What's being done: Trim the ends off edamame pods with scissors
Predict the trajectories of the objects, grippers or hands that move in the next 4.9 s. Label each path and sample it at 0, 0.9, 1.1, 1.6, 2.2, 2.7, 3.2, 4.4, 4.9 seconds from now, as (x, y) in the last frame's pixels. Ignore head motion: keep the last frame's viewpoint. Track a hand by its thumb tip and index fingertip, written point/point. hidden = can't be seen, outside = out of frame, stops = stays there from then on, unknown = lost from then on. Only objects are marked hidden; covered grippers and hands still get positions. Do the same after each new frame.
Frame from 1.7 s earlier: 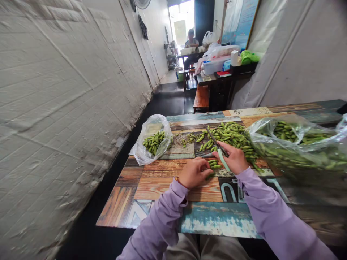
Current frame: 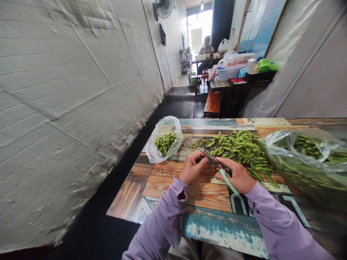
scissors with mint-green handles: (219, 165) (220, 162) (219, 163) (219, 163) (219, 163) (235, 153) (231, 155) (218, 164) (218, 164)
handful of green edamame pods: (199, 160) (200, 153) (198, 154) (200, 156) (198, 162) (200, 161) (218, 167) (198, 158) (198, 157)
left hand: (209, 159)/(210, 160) (203, 154)/(199, 153) (204, 155)/(201, 153) (206, 156)/(203, 154) (203, 155)/(201, 153) (205, 154)/(205, 156) (220, 172)/(221, 171) (208, 157)/(207, 156) (207, 157)/(206, 157)
right hand: (217, 174)/(214, 160) (217, 172)/(216, 157) (217, 173)/(215, 158) (217, 173)/(215, 159) (217, 171)/(215, 159) (229, 158)/(231, 146) (226, 160)/(226, 149) (217, 174)/(214, 159) (218, 173)/(215, 160)

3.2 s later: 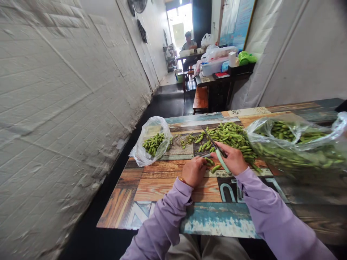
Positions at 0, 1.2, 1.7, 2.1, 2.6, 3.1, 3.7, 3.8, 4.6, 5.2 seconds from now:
scissors with mint-green handles: (216, 149) (206, 159) (206, 159) (206, 160) (206, 160) (206, 157) (206, 158) (206, 158) (208, 155) (219, 146)
handful of green edamame pods: (206, 162) (185, 156) (185, 155) (185, 156) (185, 156) (183, 158) (183, 160) (183, 160) (181, 156) (208, 158)
left hand: (208, 167)/(209, 166) (194, 154)/(194, 153) (193, 154)/(193, 154) (194, 154)/(194, 154) (193, 154)/(193, 155) (187, 150)/(184, 151) (189, 151)/(186, 151) (189, 151)/(186, 151) (181, 149)/(181, 149) (213, 164)/(211, 166)
right hand: (212, 154)/(212, 143) (205, 169)/(202, 155) (206, 168)/(202, 156) (205, 170)/(202, 156) (206, 168)/(202, 157) (205, 166)/(203, 153) (205, 167)/(203, 155) (204, 167)/(203, 154) (207, 162)/(206, 151) (214, 151)/(215, 141)

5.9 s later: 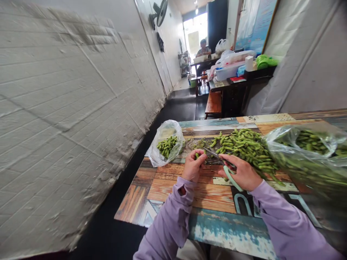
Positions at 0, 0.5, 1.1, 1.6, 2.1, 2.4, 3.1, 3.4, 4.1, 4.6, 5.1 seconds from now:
scissors with mint-green handles: (222, 161) (221, 164) (224, 164) (220, 162) (220, 163) (220, 163) (226, 157) (229, 156) (235, 151) (239, 147) (236, 146)
handful of green edamame pods: (197, 155) (199, 157) (198, 156) (197, 156) (198, 157) (198, 157) (198, 162) (188, 156) hidden hidden hidden
handful of green edamame pods: hidden hidden hidden hidden hidden hidden (229, 175) (229, 175) (229, 175) (228, 170) (224, 165)
left hand: (208, 155)/(204, 154) (210, 157)/(207, 159) (208, 156)/(204, 156) (207, 155)/(206, 154) (209, 156)/(206, 155) (209, 157)/(206, 156) (203, 154)/(204, 154) (192, 146)/(189, 150) (217, 163)/(217, 164) (235, 172)/(238, 168) (239, 171)/(237, 168)
right hand: (220, 171)/(218, 157) (220, 174)/(217, 161) (222, 169)/(219, 158) (219, 172)/(217, 158) (219, 173)/(217, 159) (219, 173)/(217, 159) (224, 163)/(222, 153) (226, 161)/(226, 150) unknown

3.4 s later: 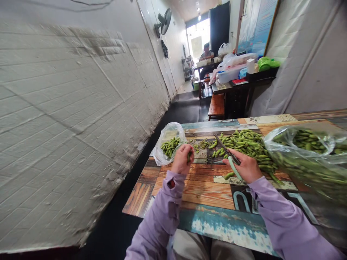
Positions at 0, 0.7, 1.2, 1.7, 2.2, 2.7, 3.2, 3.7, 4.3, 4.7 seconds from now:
scissors with mint-green handles: (229, 155) (234, 150) (238, 147) (235, 145) (227, 157) (219, 165) (219, 167) (219, 165) (227, 155) (226, 157)
handful of green edamame pods: (229, 176) (229, 176) (230, 170) (225, 165) (206, 156) (204, 159) (204, 160) (203, 159) (216, 163) (215, 168)
left hand: (193, 145)/(191, 149) (217, 162)/(217, 163) (235, 171)/(238, 168) (239, 170)/(237, 167) (209, 151)/(210, 154) (207, 155)/(208, 158) (208, 155)/(207, 160) (205, 153)/(204, 156) (215, 162)/(211, 160) (212, 160)/(211, 158)

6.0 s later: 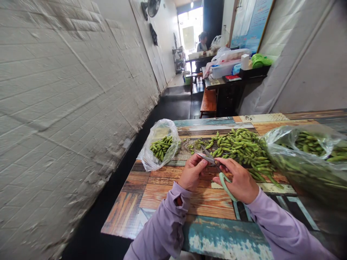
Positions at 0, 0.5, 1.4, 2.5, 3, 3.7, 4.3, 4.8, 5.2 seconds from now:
scissors with mint-green handles: (219, 167) (219, 167) (219, 168) (218, 168) (224, 165) (218, 166) (216, 167) (232, 158) (245, 149)
handful of green edamame pods: (200, 162) (200, 162) (199, 161) (198, 159) (197, 158) (196, 165) (195, 164) (180, 157) (170, 142)
left hand: (209, 161)/(207, 158) (209, 161)/(207, 160) (207, 160)/(206, 161) (207, 160)/(205, 160) (200, 155)/(197, 156) (201, 156)/(199, 157) (199, 156)/(196, 156) (184, 147)/(183, 149) (177, 139)/(177, 136)
right hand: (217, 177)/(215, 160) (217, 176)/(215, 161) (217, 178)/(214, 163) (216, 178)/(214, 163) (219, 171)/(219, 158) (216, 176)/(214, 162) (215, 176)/(214, 162) (226, 163)/(227, 151) (238, 155)/(236, 145)

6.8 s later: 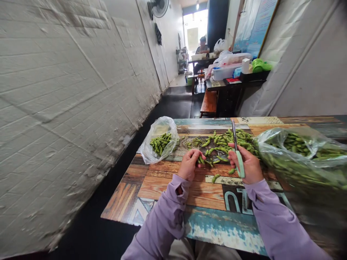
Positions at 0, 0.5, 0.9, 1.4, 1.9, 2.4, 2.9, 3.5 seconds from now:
scissors with mint-green handles: (236, 149) (227, 153) (225, 154) (223, 156) (223, 158) (213, 161) stops
handful of green edamame pods: (200, 159) (202, 158) (210, 164) (211, 166) (204, 160) (194, 157) stops
left hand: (200, 151)/(201, 155) (202, 156)/(201, 154) (208, 163)/(208, 162) (213, 159)/(215, 167) (212, 160)/(209, 159) (205, 155)/(202, 156) stops
right hand: (228, 154)/(229, 145) (219, 159)/(220, 149) (217, 161)/(217, 152) (216, 165)/(216, 151) (216, 164)/(216, 151) (211, 171)/(211, 156) stops

